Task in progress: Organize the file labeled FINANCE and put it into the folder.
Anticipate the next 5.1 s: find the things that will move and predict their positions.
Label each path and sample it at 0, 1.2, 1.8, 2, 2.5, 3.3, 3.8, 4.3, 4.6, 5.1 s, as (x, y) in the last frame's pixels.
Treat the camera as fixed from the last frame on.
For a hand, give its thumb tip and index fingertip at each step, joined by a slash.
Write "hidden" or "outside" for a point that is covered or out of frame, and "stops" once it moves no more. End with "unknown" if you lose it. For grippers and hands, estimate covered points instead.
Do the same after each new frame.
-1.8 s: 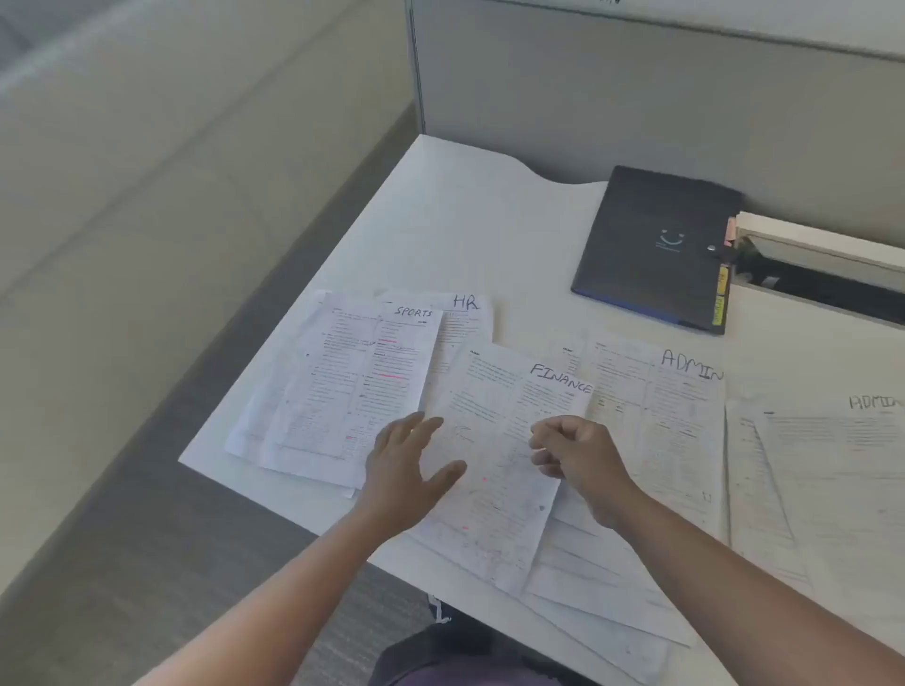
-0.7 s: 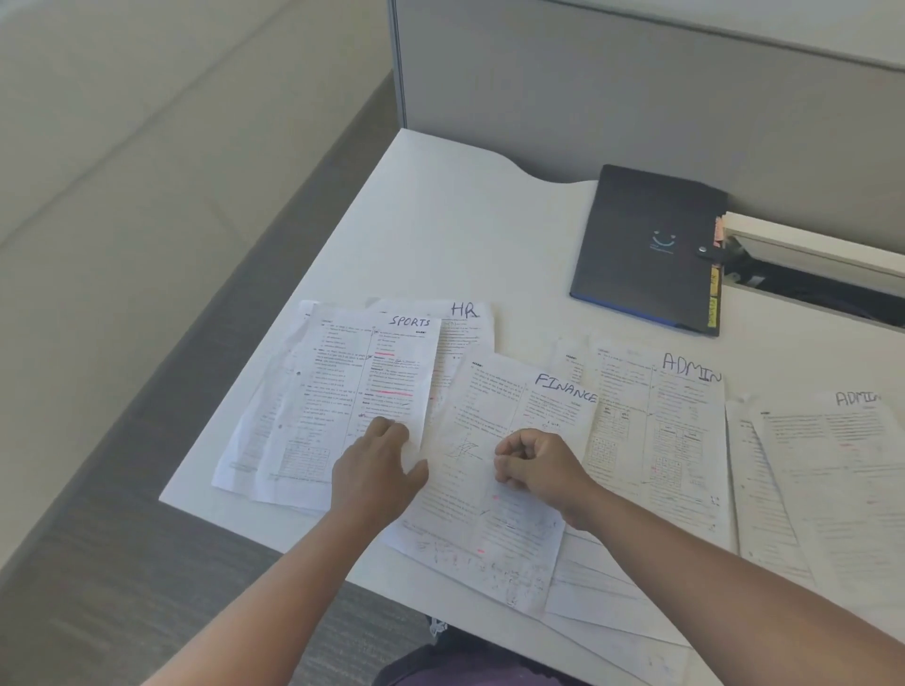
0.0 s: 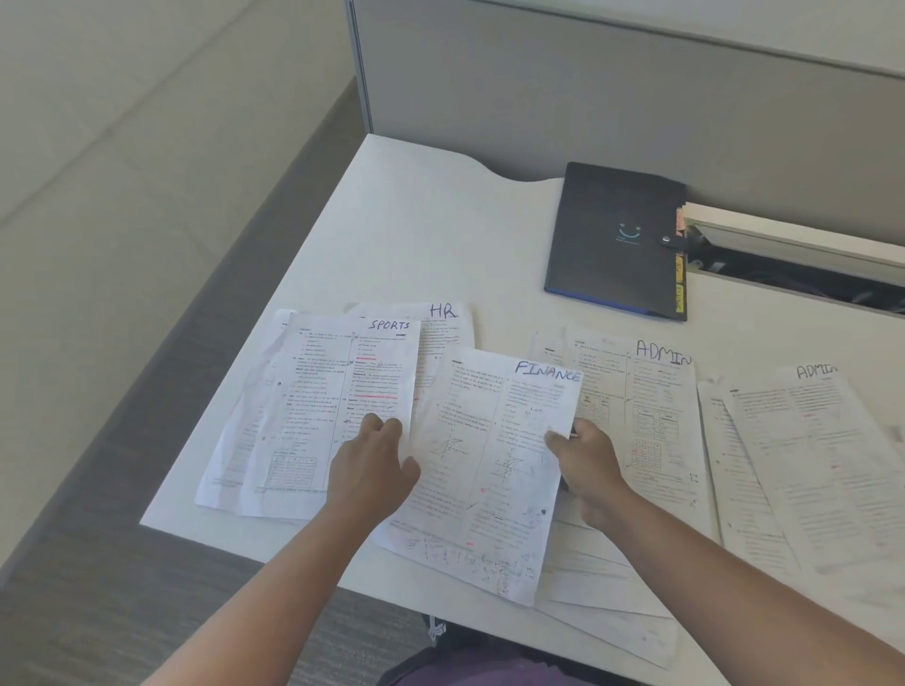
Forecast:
printed sheet labeled FINANCE: (481, 470) (495, 448) (510, 442) (534, 435) (528, 445) (539, 527) (555, 510) (556, 486) (559, 476) (569, 481)
printed sheet labeled SPORTS: (335, 410) (335, 410) (335, 410) (335, 410) (336, 410) (458, 449) (473, 426) (482, 402) (486, 393) (496, 396)
printed sheet labeled HR: (441, 337) (441, 337) (441, 337) (441, 337) (441, 337) (441, 337) (441, 337) (398, 304) (399, 303) (398, 322)
left hand: (410, 455)/(391, 443) (421, 449)/(424, 452) (402, 454)/(383, 438) (420, 467)/(376, 417) (369, 464)/(376, 447) (347, 412)/(326, 398) (375, 421)/(332, 375) (389, 377)/(344, 328) (394, 380)/(351, 342) (341, 356)/(342, 356)
right hand: (551, 436)/(549, 426) (560, 422)/(548, 418) (570, 441)/(555, 434) (586, 438)/(573, 429) (580, 443)/(568, 435) (532, 460)/(518, 451) (548, 441)/(536, 430) (553, 413)/(541, 403) (557, 404)/(545, 395) (568, 409)/(555, 399)

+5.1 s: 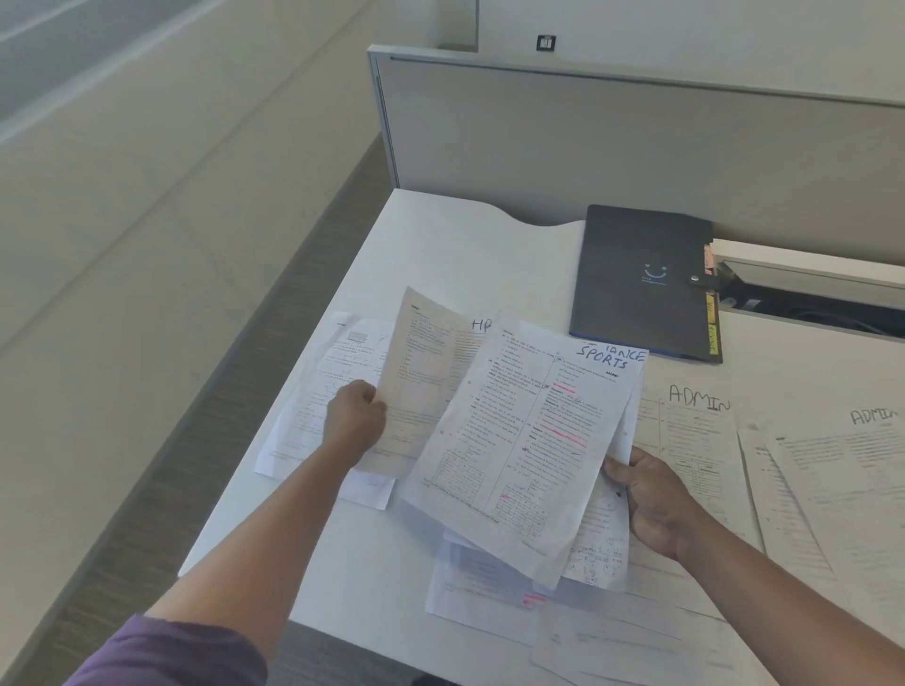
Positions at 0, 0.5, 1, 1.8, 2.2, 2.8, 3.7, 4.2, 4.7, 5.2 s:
printed sheet labeled FINANCE: (602, 537) (595, 550) (601, 562) (527, 480) (555, 468) (628, 500) (685, 524) (669, 503) (662, 498) (621, 495)
printed sheet labeled SPORTS: (523, 446) (511, 462) (515, 468) (366, 464) (339, 456) (389, 385) stops
printed sheet labeled HR: (421, 379) (334, 441) (342, 429) (389, 358) stops
printed sheet labeled ADMIN: (474, 587) (474, 587) (474, 587) (474, 587) (474, 587) (474, 587) (496, 487) (502, 443) (437, 467) (325, 487)
left hand: (369, 407)/(369, 406) (251, 449)/(268, 449) (271, 430)/(276, 432) (289, 453)/(298, 462) (258, 453)/(269, 457) (492, 502)/(455, 462) (435, 502)/(445, 495) (440, 439)/(449, 438) (367, 453)/(378, 452) (247, 478)/(256, 484)
right hand: (598, 461)/(584, 449) (588, 472)/(574, 460) (594, 482)/(580, 470) (578, 479)/(566, 467) (604, 478)/(593, 466) (689, 513)/(674, 498) (747, 535)/(728, 520) (732, 518)/(713, 503) (720, 516)/(702, 498) (675, 505)/(658, 489)

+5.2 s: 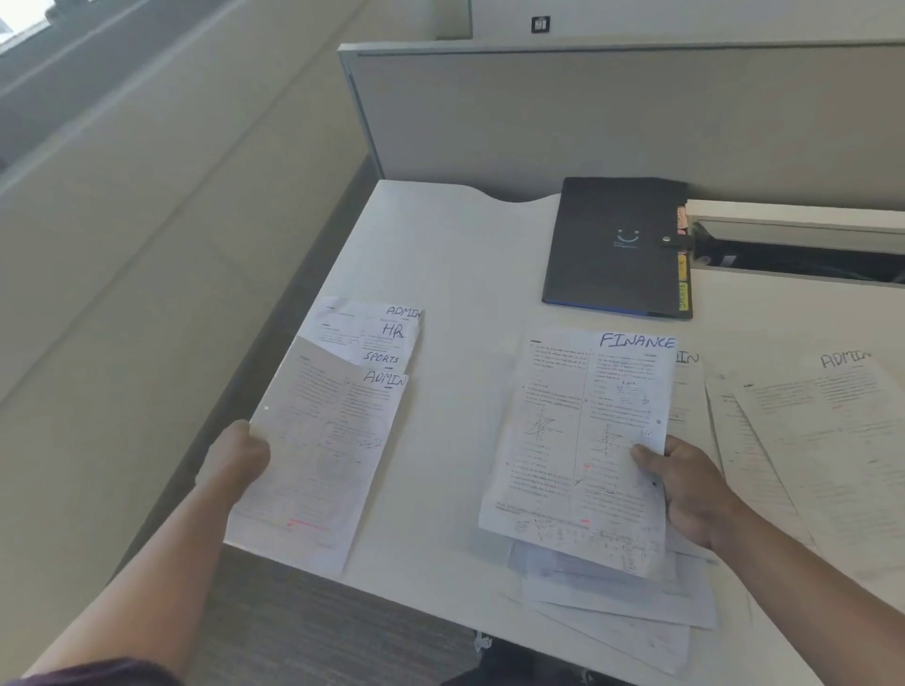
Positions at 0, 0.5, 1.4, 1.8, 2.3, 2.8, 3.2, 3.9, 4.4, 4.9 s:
printed sheet labeled FINANCE: (587, 446) (658, 456) (751, 487) (759, 484) (716, 477) (642, 460) (609, 448) (672, 475) (689, 488) (599, 474)
printed sheet labeled ADMIN: (318, 453) (383, 377) stops
printed sheet labeled ADMIN: (684, 403) (684, 403) (636, 445) (647, 433) (568, 429) (338, 458) (315, 473) (327, 483) stops
left hand: (246, 444)/(254, 449) (463, 423)/(444, 407) (614, 483)/(551, 450) (610, 494)/(579, 477) (465, 446)/(477, 455) (225, 494)/(244, 487) (215, 504)/(233, 500) (537, 451)/(499, 432) (526, 456)/(485, 436) (325, 475)/(280, 453)
right hand: (636, 450)/(622, 438) (708, 471)/(693, 457) (814, 506)/(795, 489) (820, 504)/(801, 487) (770, 493)/(753, 476) (690, 469)/(674, 455) (652, 455)/(640, 442) (726, 489)/(713, 474) (749, 501)/(731, 485) (652, 471)/(634, 459)

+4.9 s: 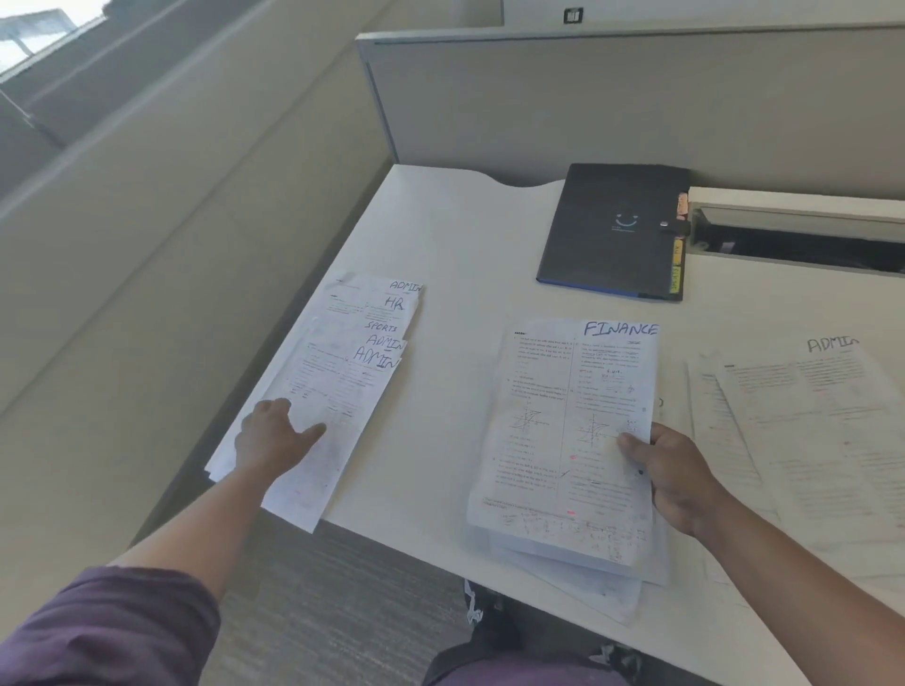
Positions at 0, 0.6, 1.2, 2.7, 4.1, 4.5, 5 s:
printed sheet labeled FINANCE: (571, 438) (507, 415) (527, 407) (600, 440) (662, 462) (705, 468) (766, 495)
printed sheet labeled SPORTS with diagrams: (565, 402) (565, 402) (565, 402) (565, 402) (498, 374) (518, 382) (518, 382)
left hand: (321, 427)/(283, 405) (309, 428)/(262, 402) (267, 380)/(272, 384) (433, 393)/(417, 383) (428, 379)/(424, 372) (580, 482)/(549, 441) (630, 584)/(633, 478)
right hand: (621, 437)/(606, 426) (555, 412)/(543, 403) (575, 408)/(563, 396) (659, 446)/(646, 433) (726, 477)/(710, 464) (769, 487)/(755, 473) (838, 514)/(819, 499)

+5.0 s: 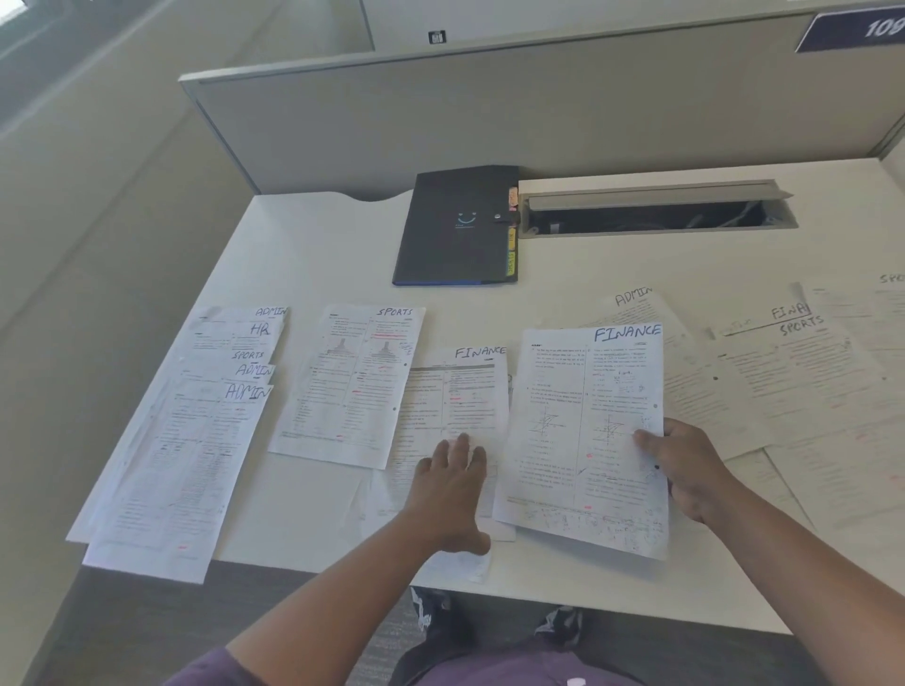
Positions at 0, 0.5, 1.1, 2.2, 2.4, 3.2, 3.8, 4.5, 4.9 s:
printed sheet labeled FINANCE: (587, 431) (590, 434) (607, 426) (616, 414) (600, 419) (620, 385) (601, 374) (554, 373) (578, 387)
printed sheet labeled FINANCE with dark header bar: (450, 424) (447, 427) (449, 433) (444, 420) (465, 403) (521, 439) (438, 374) hidden hidden
left hand: (484, 538)/(480, 443) (477, 535)/(485, 444) (454, 524)/(496, 446) (481, 443)/(474, 450) (512, 440)/(508, 451) (453, 423)/(447, 427) (377, 352)/(385, 354) (481, 356)/(485, 357) (505, 414)/(519, 389)
right hand: (637, 433)/(624, 425) (639, 436)/(629, 430) (659, 426)/(648, 417) (671, 408)/(659, 401) (647, 416)/(634, 408) (595, 426)/(582, 414) (647, 376)/(628, 370) (620, 379)/(605, 367) (619, 411)/(616, 392)

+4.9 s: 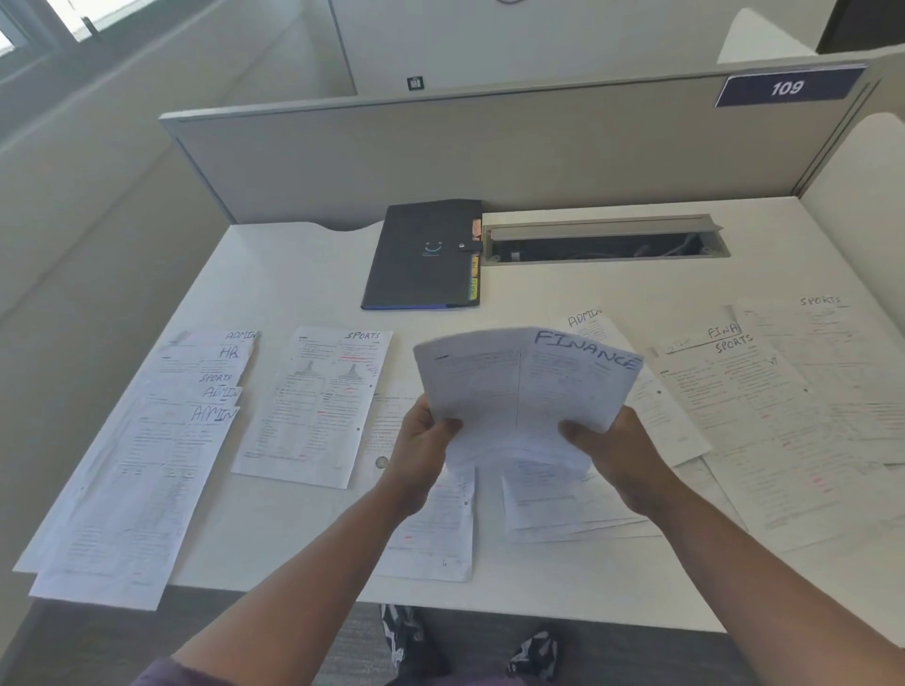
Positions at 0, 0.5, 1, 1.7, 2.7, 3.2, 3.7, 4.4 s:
printed sheet labeled FINANCE: (523, 399) (573, 385) (571, 416) (580, 424) (575, 502) (536, 445) (501, 416) (473, 413)
printed sheet labeled HR with circle diagrams: (428, 523) (428, 523) (428, 523) (414, 468) (495, 460) (406, 436) (312, 415) (316, 419)
left hand: (455, 425)/(469, 402) (435, 467)/(408, 442) (471, 517)/(439, 452) (477, 518)/(452, 461) (485, 431)/(458, 403) (324, 431)/(335, 436) (237, 427)/(250, 429) (311, 394)/(310, 384)
right hand: (561, 421)/(558, 403) (603, 401)/(601, 390) (605, 419)/(601, 405) (616, 420)/(609, 411) (550, 462)/(544, 452) (548, 441)/(541, 425) (528, 418)/(522, 402) (500, 414)/(496, 399)

